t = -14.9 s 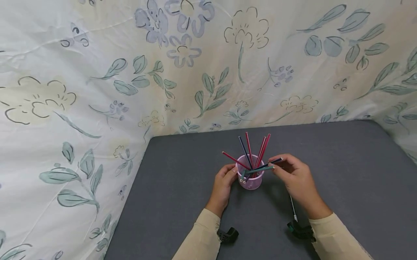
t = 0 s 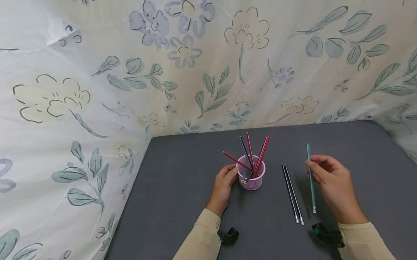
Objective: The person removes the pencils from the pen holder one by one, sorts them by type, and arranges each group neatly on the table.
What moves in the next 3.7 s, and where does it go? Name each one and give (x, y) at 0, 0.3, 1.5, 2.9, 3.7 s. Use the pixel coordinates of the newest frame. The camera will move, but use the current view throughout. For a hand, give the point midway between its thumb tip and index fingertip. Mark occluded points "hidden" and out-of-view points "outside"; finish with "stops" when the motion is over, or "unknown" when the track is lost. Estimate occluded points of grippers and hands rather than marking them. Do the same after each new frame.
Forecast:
teal pencil: (311, 178) (314, 180) (318, 188) (303, 192) (303, 192)
right hand: (310, 161) (312, 162) (314, 170) (319, 170) (314, 168)

